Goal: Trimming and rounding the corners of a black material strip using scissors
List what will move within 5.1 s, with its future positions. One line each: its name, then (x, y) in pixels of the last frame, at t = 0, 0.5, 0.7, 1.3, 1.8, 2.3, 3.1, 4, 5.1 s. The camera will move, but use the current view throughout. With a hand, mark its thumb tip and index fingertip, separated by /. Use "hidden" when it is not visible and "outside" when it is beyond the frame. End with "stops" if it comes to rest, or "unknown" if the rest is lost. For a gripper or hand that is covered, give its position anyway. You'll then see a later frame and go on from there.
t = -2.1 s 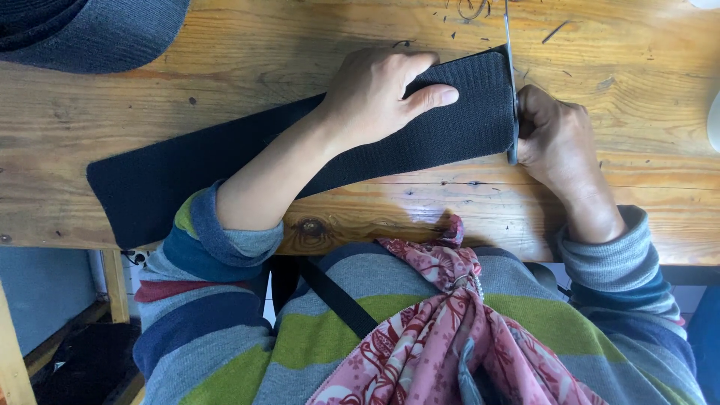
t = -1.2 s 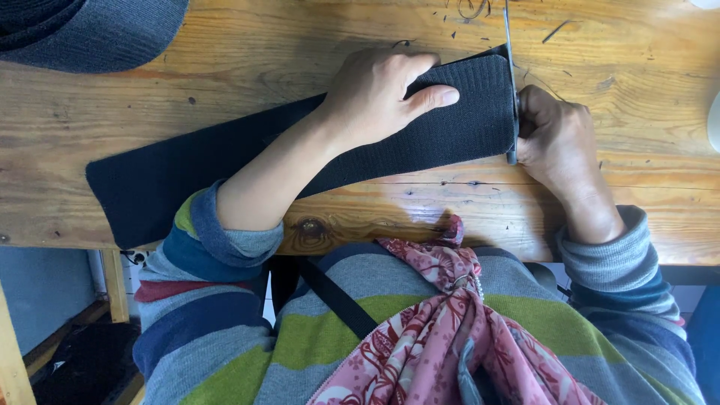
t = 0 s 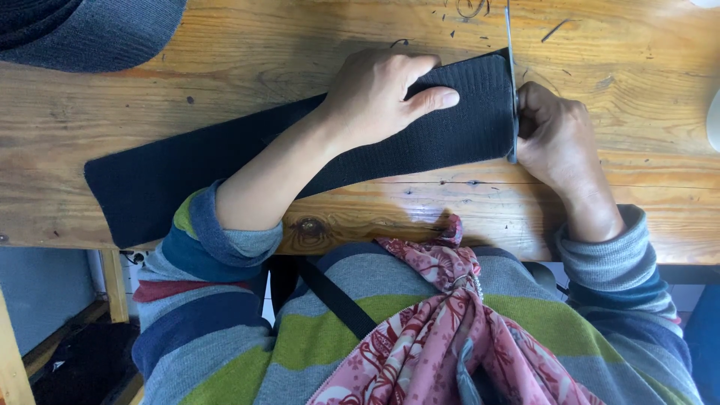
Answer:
black fabric strip: (332, 172) (333, 173) (333, 174) (335, 166) (328, 142) (344, 163) (307, 133) stops
black-handled scissors: (514, 93) (514, 92) (514, 88) (537, 70) (530, 49) (523, 66) (557, 90) (531, 101) (528, 100)
left hand: (459, 96)/(408, 92) (459, 98)/(407, 95) (459, 101)/(417, 96) (458, 88)/(417, 86) (442, 56)/(416, 58) (446, 76)/(424, 63) (462, 101)/(425, 94) (463, 100)/(432, 89) (463, 100)/(428, 94)
right hand: (503, 123)/(519, 123) (502, 123)/(517, 119) (506, 120)/(516, 126) (496, 119)/(506, 91) (480, 85)/(498, 86) (479, 108)/(500, 104) (532, 143)/(558, 107) (529, 150)/(559, 113) (528, 147)/(559, 123)

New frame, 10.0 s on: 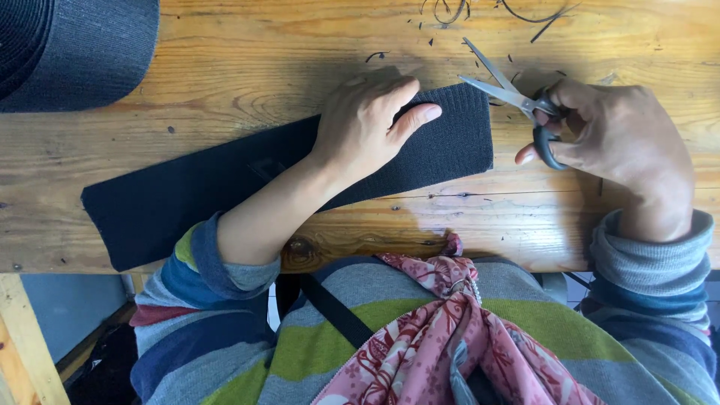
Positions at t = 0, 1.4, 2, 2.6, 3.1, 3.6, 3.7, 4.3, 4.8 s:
black-handled scissors: (525, 104) (514, 101) (514, 101) (514, 100) (509, 99) (542, 85) (537, 90) (518, 108) (513, 107)
right hand: (523, 159)/(557, 123) (514, 151)/(547, 120) (514, 150)/(551, 126) (512, 149)/(546, 125) (509, 151)/(541, 124) (530, 140)/(558, 118) (533, 145)/(559, 116) (513, 163)/(542, 126) (514, 163)/(548, 133)

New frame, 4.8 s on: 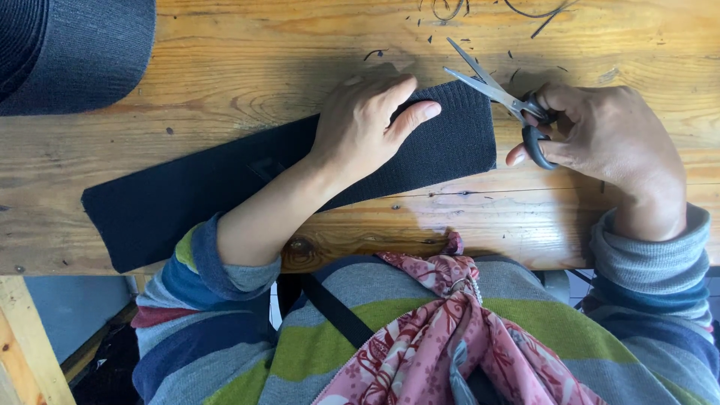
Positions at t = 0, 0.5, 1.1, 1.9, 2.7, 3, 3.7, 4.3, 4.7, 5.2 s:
left hand: (437, 108)/(413, 94) (436, 107)/(412, 96) (436, 108)/(415, 91) (437, 107)/(409, 99) (438, 107)/(404, 105) stops
right hand: (515, 161)/(550, 130) (514, 161)/(550, 131) (513, 159)/(549, 134) (514, 149)/(550, 122) (512, 146)/(552, 121) stops

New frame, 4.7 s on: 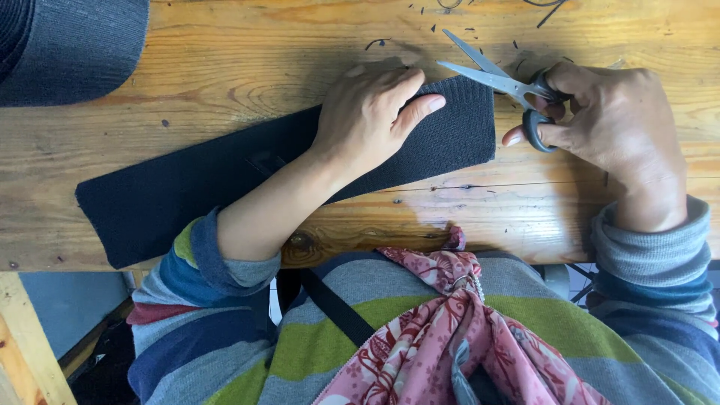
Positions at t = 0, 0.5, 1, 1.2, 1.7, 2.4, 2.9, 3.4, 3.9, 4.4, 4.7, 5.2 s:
black fabric strip: (283, 145) (283, 145) (283, 145) (284, 145) (284, 144) (279, 143) (262, 136) (253, 135) (250, 141) (259, 138) (265, 137) (266, 137)
black-handled scissors: (518, 89) (518, 88) (517, 89) (513, 89) (515, 88) (565, 63) (531, 77) (517, 93) (503, 118) stops
left hand: (442, 98)/(406, 103) (441, 97)/(407, 101) (442, 97)/(406, 102) (441, 98)/(407, 102) (443, 98)/(406, 103) (432, 88)/(403, 84) (398, 45)/(361, 64) (386, 37)/(355, 54) (384, 36)/(352, 49) (392, 41)/(359, 52) (400, 48)/(371, 53) (400, 52)/(376, 51)
right hand: (514, 135)/(557, 113) (514, 136)/(556, 112) (509, 136)/(553, 112) (509, 138)/(552, 110) (508, 139)/(552, 112) (537, 125)/(574, 91) (493, 131)/(509, 115) (489, 138)/(506, 117) (486, 168)/(502, 139) (493, 175)/(512, 141) (491, 175)/(510, 143) (489, 174)/(514, 151)

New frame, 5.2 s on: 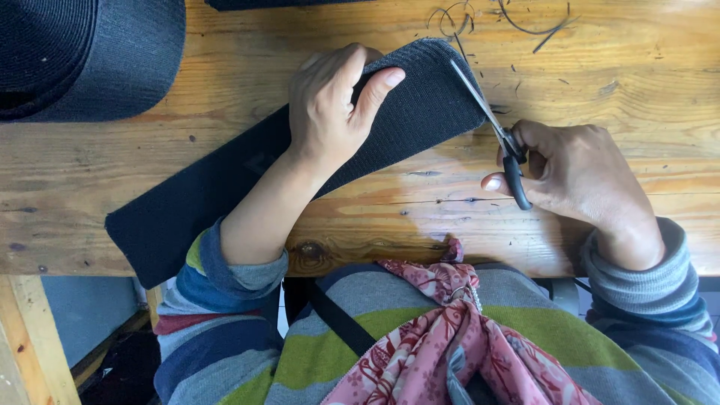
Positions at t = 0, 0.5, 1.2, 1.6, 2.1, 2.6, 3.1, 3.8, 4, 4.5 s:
black fabric strip: (277, 149) (275, 150) (274, 150) (274, 149) (275, 154) (278, 152) (270, 155) (263, 165) (265, 161) (272, 153)
black-handled scissors: (503, 137) (500, 131) (552, 101) (541, 99) (530, 93) (534, 102) (559, 83) (533, 81) (522, 81) (531, 90)
left hand: (397, 73)/(376, 73) (392, 70)/(370, 74) (388, 69)/(374, 72) (393, 70)/(372, 76) (402, 78)/(372, 87) (404, 78)/(369, 91) (390, 69)/(363, 80) (392, 73)/(365, 82) (395, 70)/(363, 83) (407, 77)/(381, 86)
right hand: (487, 186)/(511, 165) (484, 182)/(523, 165) (521, 157)/(516, 151) (492, 140)/(501, 131) (482, 125)/(491, 122) (478, 127)/(497, 122) (499, 115)/(508, 113) (487, 120)/(504, 108) (494, 131)/(502, 114) (537, 147)/(509, 121)

